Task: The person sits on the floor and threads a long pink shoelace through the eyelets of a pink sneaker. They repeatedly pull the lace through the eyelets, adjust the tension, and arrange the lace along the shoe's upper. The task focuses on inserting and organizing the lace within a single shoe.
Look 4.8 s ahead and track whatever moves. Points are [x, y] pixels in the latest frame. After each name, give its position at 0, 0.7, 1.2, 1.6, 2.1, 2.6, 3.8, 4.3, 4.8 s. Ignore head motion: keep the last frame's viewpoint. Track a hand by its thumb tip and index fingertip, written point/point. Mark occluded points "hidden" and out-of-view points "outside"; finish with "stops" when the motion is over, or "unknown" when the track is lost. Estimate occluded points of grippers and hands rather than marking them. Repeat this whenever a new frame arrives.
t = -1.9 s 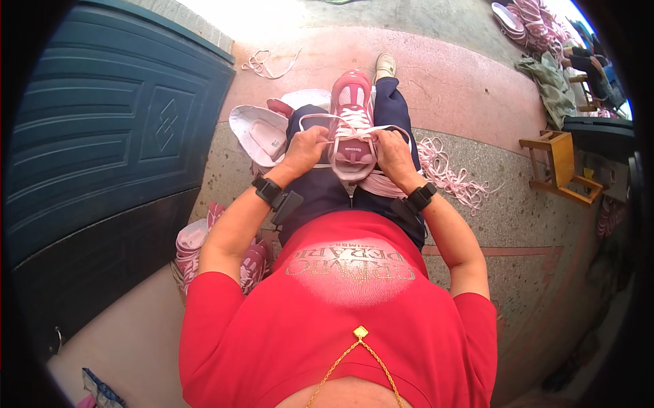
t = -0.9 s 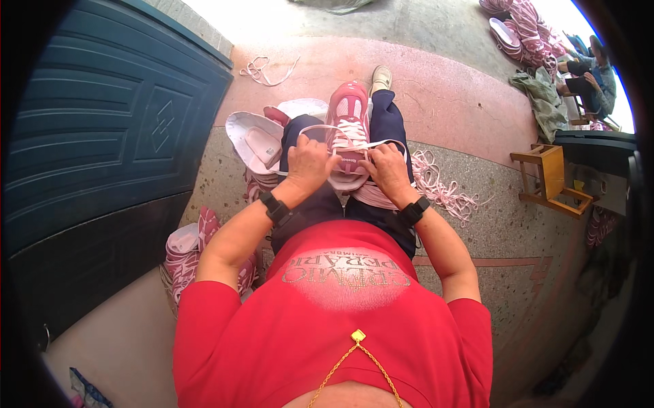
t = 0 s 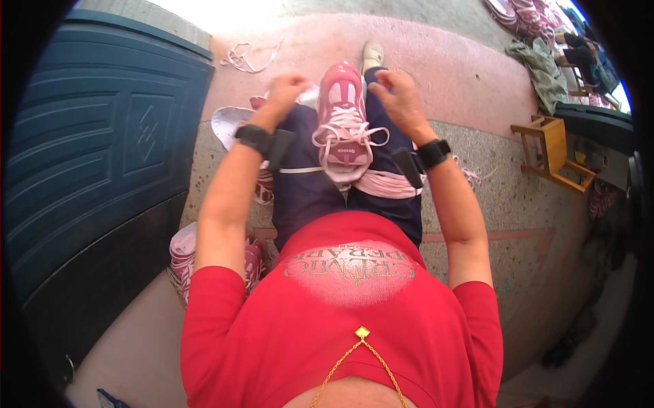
pink sneaker upper: [233, 126] [248, 134] [209, 134] [232, 152] [313, 152] [345, 157] [348, 133] [348, 129] [348, 126]
long pale pink shoelace: hidden hidden hidden hidden hidden [399, 158] [369, 140] [349, 110] [346, 111]
stack of white-lined pink sneaker uppers: [261, 186] [261, 186] [250, 172] [245, 148] [232, 129] [241, 149] stops
left hand: [306, 85]/[304, 86] [228, 134]/[216, 131] [189, 133]/[177, 121] [227, 130]/[218, 113] [249, 159]/[247, 140] [328, 174]/[330, 161] [340, 193]/[351, 181] [335, 113]/[334, 101] [335, 112]/[339, 98]
right hand: [378, 89]/[381, 86] [392, 158]/[395, 163] [387, 140]/[388, 146] [274, 155]/[285, 153] [372, 133]/[373, 145] [398, 138]/[388, 146] [369, 136]/[374, 139] [357, 112]/[360, 113] [348, 115]/[348, 121]

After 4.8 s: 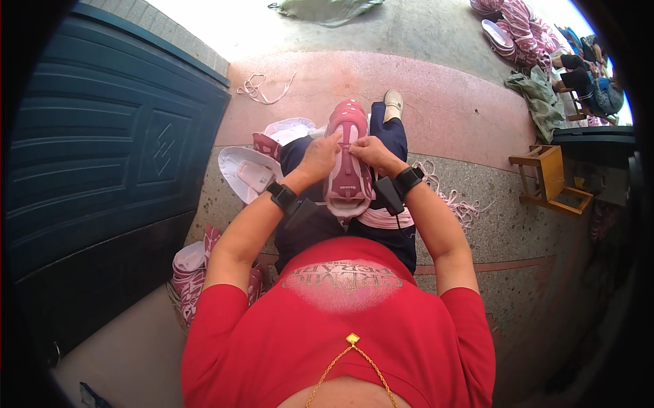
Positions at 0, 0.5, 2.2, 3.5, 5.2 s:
left hand: [337, 147]/[341, 134] [337, 148]/[341, 132] [118, 158]/[116, 149] [352, 146]/[353, 151] [344, 168]/[340, 164]

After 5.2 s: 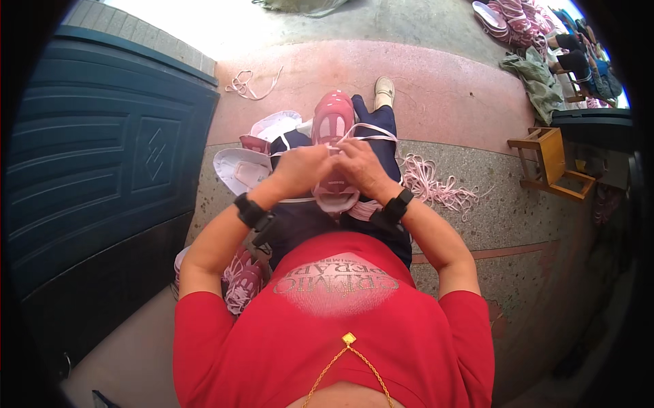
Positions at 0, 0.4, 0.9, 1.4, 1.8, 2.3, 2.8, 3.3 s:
long pale pink shoelace: [340, 143] [320, 150] [324, 138] [331, 143] [327, 141] [325, 141] [356, 136] [328, 145]
left hand: [330, 161]/[325, 158] [306, 155]/[308, 151] [316, 137]/[311, 141] [321, 141]/[317, 140] [320, 149]/[317, 145] [315, 150]/[316, 143] [376, 170]/[378, 170] [328, 151]/[329, 149]
right hand: [337, 164]/[333, 156] [321, 152]/[331, 145] [329, 138]/[338, 138] [340, 126]/[339, 138] [325, 148]/[331, 151] [324, 150]/[329, 151] [372, 136]/[362, 145] [330, 144]/[323, 137]

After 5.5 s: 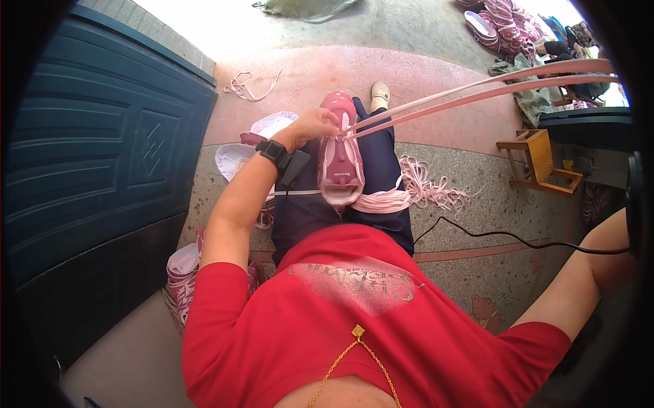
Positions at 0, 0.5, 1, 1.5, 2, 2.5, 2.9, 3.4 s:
long pale pink shoelace: [349, 134] [353, 131] [403, 116] [323, 150] [339, 144] stops
left hand: [334, 130]/[337, 124] [342, 125]/[336, 117] [367, 134]/[365, 131] [103, 185]/[108, 190] [262, 122]/[273, 130] [322, 145]/[325, 149] [314, 141]/[309, 144] [324, 142]/[316, 138]

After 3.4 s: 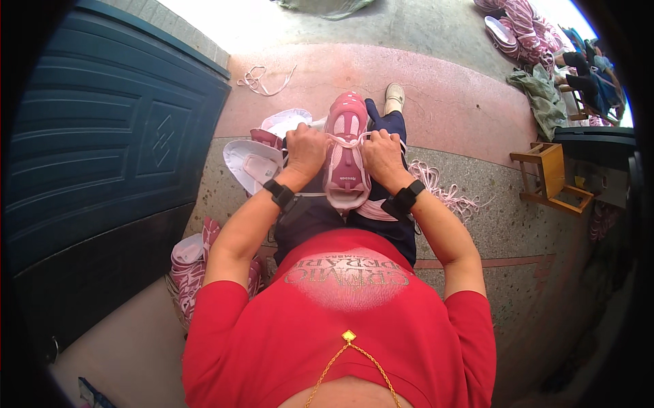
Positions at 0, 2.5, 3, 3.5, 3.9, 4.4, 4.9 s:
left hand: [333, 144]/[326, 139] [324, 129]/[324, 118] [333, 129]/[335, 124] [154, 100]/[153, 110] [217, 114]/[212, 122] [328, 151]/[329, 154] [321, 147]/[317, 149]
right hand: [359, 150]/[367, 148] [337, 153]/[343, 152] unknown

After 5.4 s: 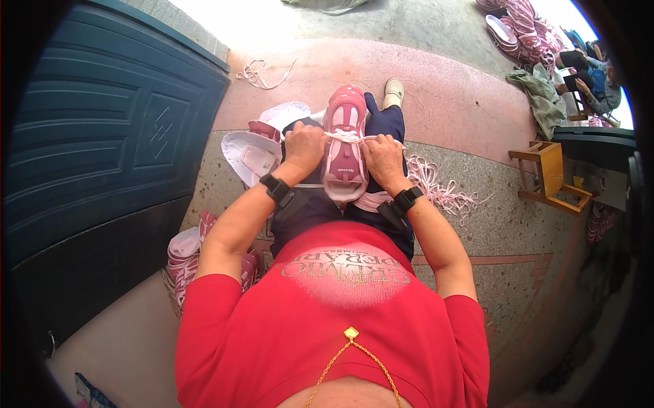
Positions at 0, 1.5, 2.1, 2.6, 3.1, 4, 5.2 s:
left hand: [329, 139]/[320, 137] [337, 126]/[340, 118] [318, 140]/[315, 140] [304, 125]/[301, 123] [269, 74]/[276, 85] [323, 148]/[327, 149] [327, 146]/[320, 145]
right hand: [359, 148]/[368, 146] [604, 111]/[597, 98] [336, 145]/[340, 146] [454, 92]/[449, 105] unknown

